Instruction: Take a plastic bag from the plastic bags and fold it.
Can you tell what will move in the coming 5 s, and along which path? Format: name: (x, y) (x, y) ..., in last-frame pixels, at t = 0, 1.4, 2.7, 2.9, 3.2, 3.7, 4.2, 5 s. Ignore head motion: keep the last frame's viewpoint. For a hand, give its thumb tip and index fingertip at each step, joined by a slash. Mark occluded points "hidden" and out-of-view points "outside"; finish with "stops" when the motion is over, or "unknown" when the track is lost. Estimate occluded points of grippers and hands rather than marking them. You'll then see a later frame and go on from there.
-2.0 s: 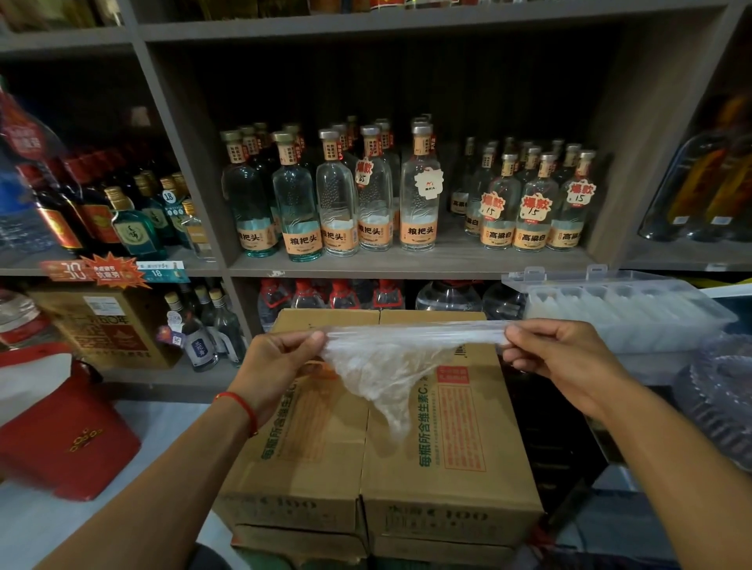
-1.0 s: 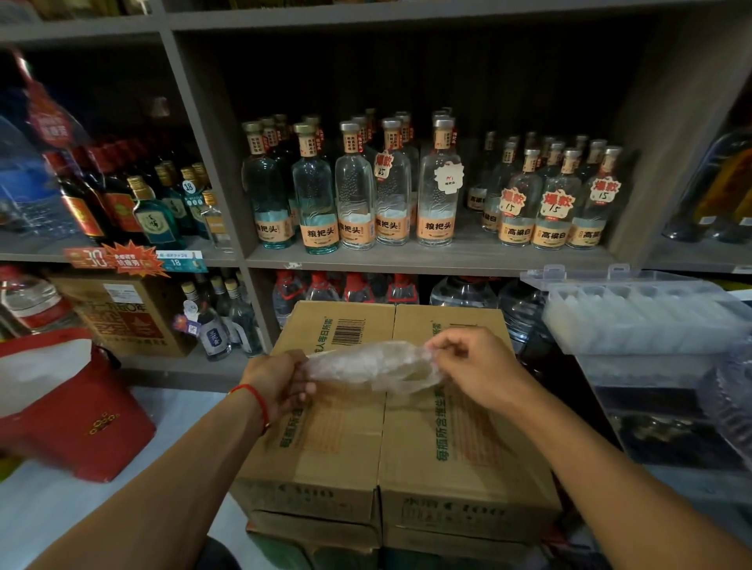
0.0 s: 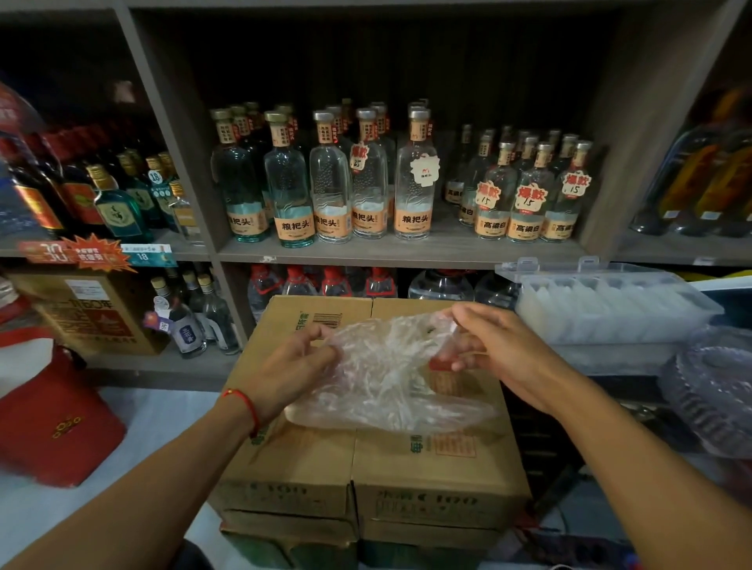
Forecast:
translucent plastic bag: (385, 374) (369, 365) (381, 387) (390, 368) (391, 359) (390, 337) (399, 354) (413, 334)
left hand: (339, 352)/(338, 354) (309, 319)/(318, 324) (351, 285)/(354, 289) (347, 295)/(347, 331) (326, 296)/(332, 304) (347, 346)/(342, 354) (351, 365)/(342, 338) (354, 325)/(354, 308)
right hand: (449, 307)/(435, 315) (493, 322)/(488, 321) (373, 293)/(373, 308) (403, 267)/(400, 286) (428, 270)/(423, 285) (443, 326)/(435, 355) (446, 337)/(445, 340) (468, 322)/(465, 305)

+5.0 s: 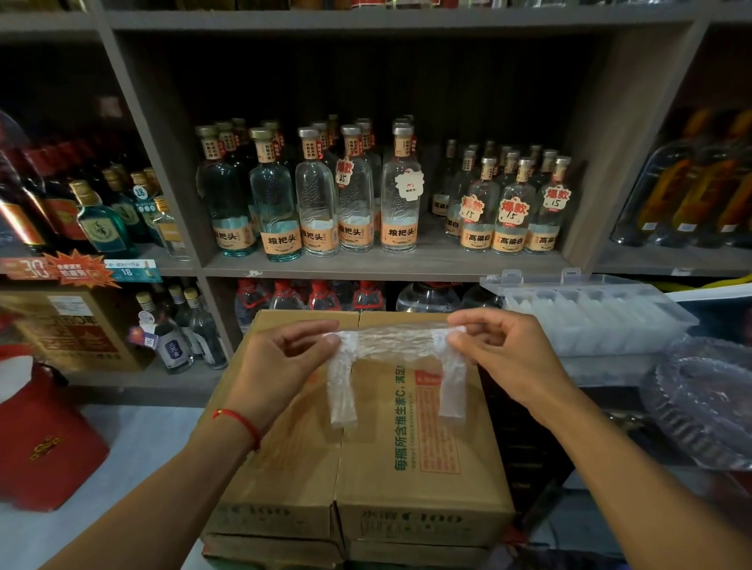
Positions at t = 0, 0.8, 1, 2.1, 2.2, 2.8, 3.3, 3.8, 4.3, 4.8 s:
translucent plastic bag: (396, 349) (404, 384) (398, 407) (397, 394) (395, 392) (414, 391) (421, 438) (377, 379) (384, 372) (395, 369)
left hand: (337, 341)/(337, 324) (342, 326)/(341, 323) (345, 352)/(343, 344) (334, 330)/(326, 365) (330, 325)/(326, 362) (332, 313)/(352, 343) (382, 386)/(385, 395) (337, 355)/(349, 361) (340, 342)/(332, 316) (350, 358)/(350, 352)
right hand: (450, 336)/(447, 320) (460, 321)/(457, 309) (445, 354)/(443, 343) (441, 318)/(462, 356) (447, 318)/(459, 359) (456, 305)/(461, 340) (418, 339)/(420, 362) (422, 372)/(436, 338) (436, 355)/(431, 337) (444, 356)/(440, 349)

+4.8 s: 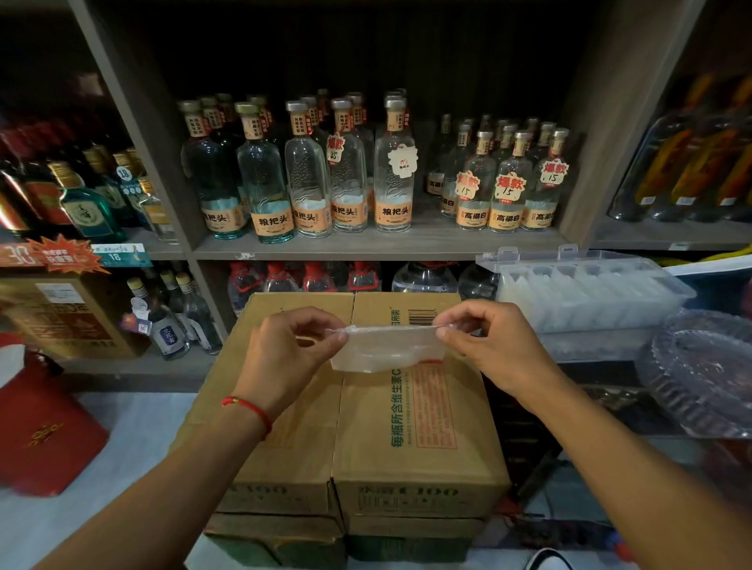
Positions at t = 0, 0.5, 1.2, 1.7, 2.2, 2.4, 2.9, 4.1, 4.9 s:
translucent plastic bag: (389, 347) (384, 372) (429, 367) (426, 368) (422, 376) (424, 384) (440, 364) (419, 344) (428, 342)
left hand: (344, 337)/(343, 331) (379, 352)/(377, 353) (387, 365)/(388, 353) (399, 365)/(397, 338) (383, 340)/(385, 333) (386, 338)/(385, 331) (418, 367)/(408, 376) (397, 338)/(398, 318) (412, 359)/(413, 337)
right hand: (439, 333)/(435, 326) (371, 359)/(376, 341) (418, 322)/(420, 320) (406, 336)/(415, 327) (431, 315)/(422, 313) (422, 328)/(415, 309) (420, 323)/(426, 318) (435, 329)/(420, 314) (418, 349)/(420, 311)

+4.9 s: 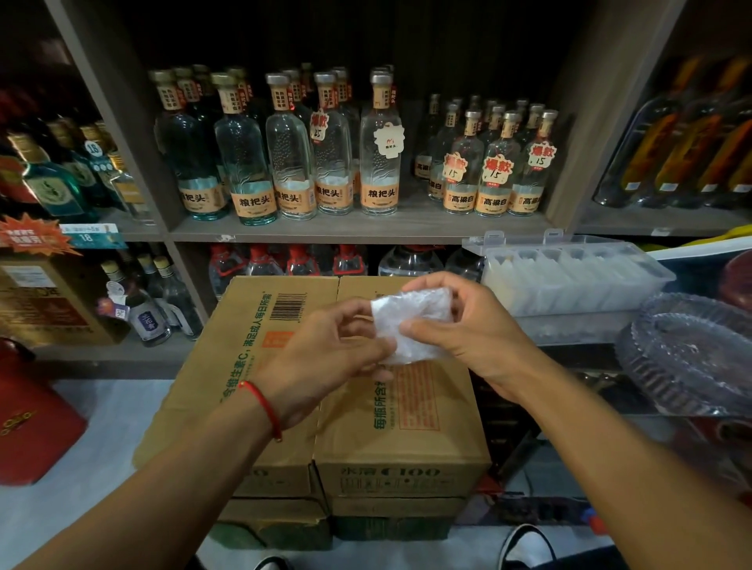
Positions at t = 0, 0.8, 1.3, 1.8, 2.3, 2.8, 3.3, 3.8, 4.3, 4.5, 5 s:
translucent plastic bag: (411, 323) (395, 314) (390, 308) (402, 303) (395, 303) (389, 298) (397, 299) (392, 300) (408, 300) (406, 301) (413, 304)
left hand: (395, 341)/(396, 319) (362, 283)/(370, 317) (362, 284)/(387, 302) (388, 327)/(388, 298) (358, 274)/(370, 308) (356, 269)/(368, 300) (365, 275)/(375, 297) (350, 270)/(360, 299) (361, 267)/(386, 308) (370, 275)/(383, 305) (374, 276)/(398, 298)
right hand: (401, 331)/(403, 292) (386, 304)/(388, 286) (378, 276)/(384, 286) (386, 279)/(391, 282) (383, 264)/(388, 286) (411, 253)/(392, 295) (384, 265)/(390, 280) (416, 251)/(404, 293) (394, 276)/(400, 274) (399, 265)/(398, 280) (423, 261)/(397, 273)

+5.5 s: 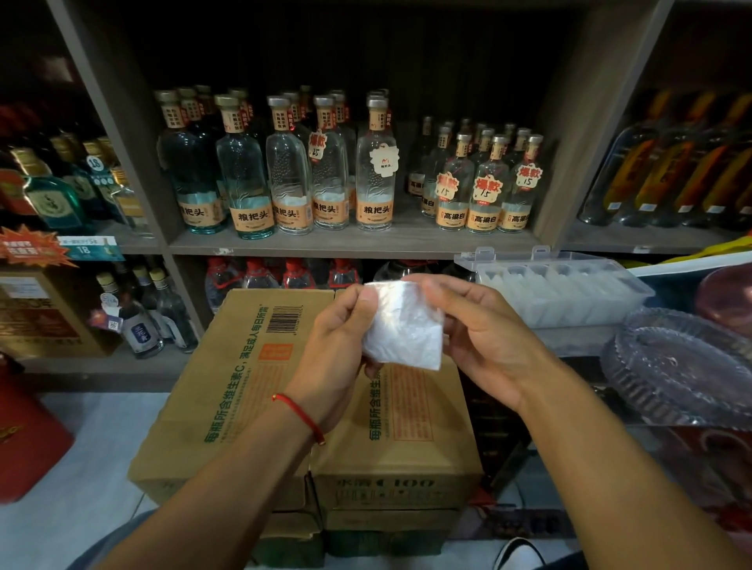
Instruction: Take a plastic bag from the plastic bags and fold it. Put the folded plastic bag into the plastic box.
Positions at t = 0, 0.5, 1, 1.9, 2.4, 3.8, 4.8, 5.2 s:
translucent plastic bag: (404, 324) (411, 350) (413, 334) (415, 322) (403, 323) (399, 314) (451, 320) (469, 328)
left hand: (371, 292)/(393, 307) (398, 310)/(420, 325) (374, 282)/(431, 315) (426, 332)/(438, 338) (384, 296)/(408, 322) (373, 283)/(385, 314) (423, 321)/(433, 339) (447, 319)/(462, 342)
right hand: (423, 284)/(400, 283) (415, 314)/(399, 293) (416, 298)/(412, 289) (417, 298)/(416, 300) (400, 291)/(401, 312) (413, 288)/(406, 321) (461, 314)/(479, 292) (487, 337)/(486, 324)

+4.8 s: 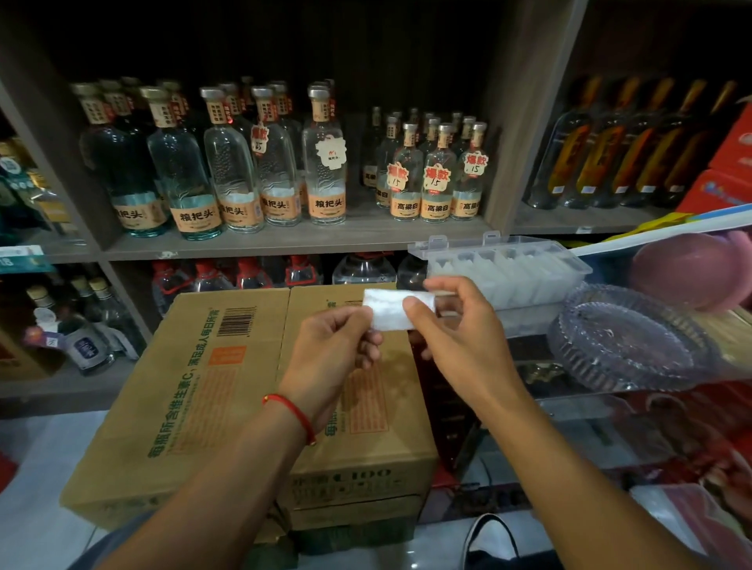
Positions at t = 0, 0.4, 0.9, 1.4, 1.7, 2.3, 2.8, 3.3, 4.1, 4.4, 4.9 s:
translucent plastic bag: (397, 309) (416, 316) (461, 274) (459, 260) (452, 261) (448, 271) (447, 274) (452, 280) stops
left hand: (370, 313)/(380, 329) (395, 309)/(410, 330) (444, 261)/(452, 255) (446, 245)/(452, 242) (447, 250)/(454, 248) (446, 259)/(453, 257) (449, 260)/(455, 258) (445, 262)/(445, 282) (448, 259)/(446, 273) (447, 264)/(442, 283) (445, 263)/(447, 275)
right hand: (405, 302)/(422, 280) (433, 324)/(432, 311) (472, 280)/(475, 268) (469, 257)/(474, 259) (460, 256)/(467, 261) (461, 267)/(464, 267) (462, 273)/(460, 276) (465, 266)/(465, 273) (469, 283)/(455, 275) (468, 290)/(450, 279) (467, 288)/(447, 269)

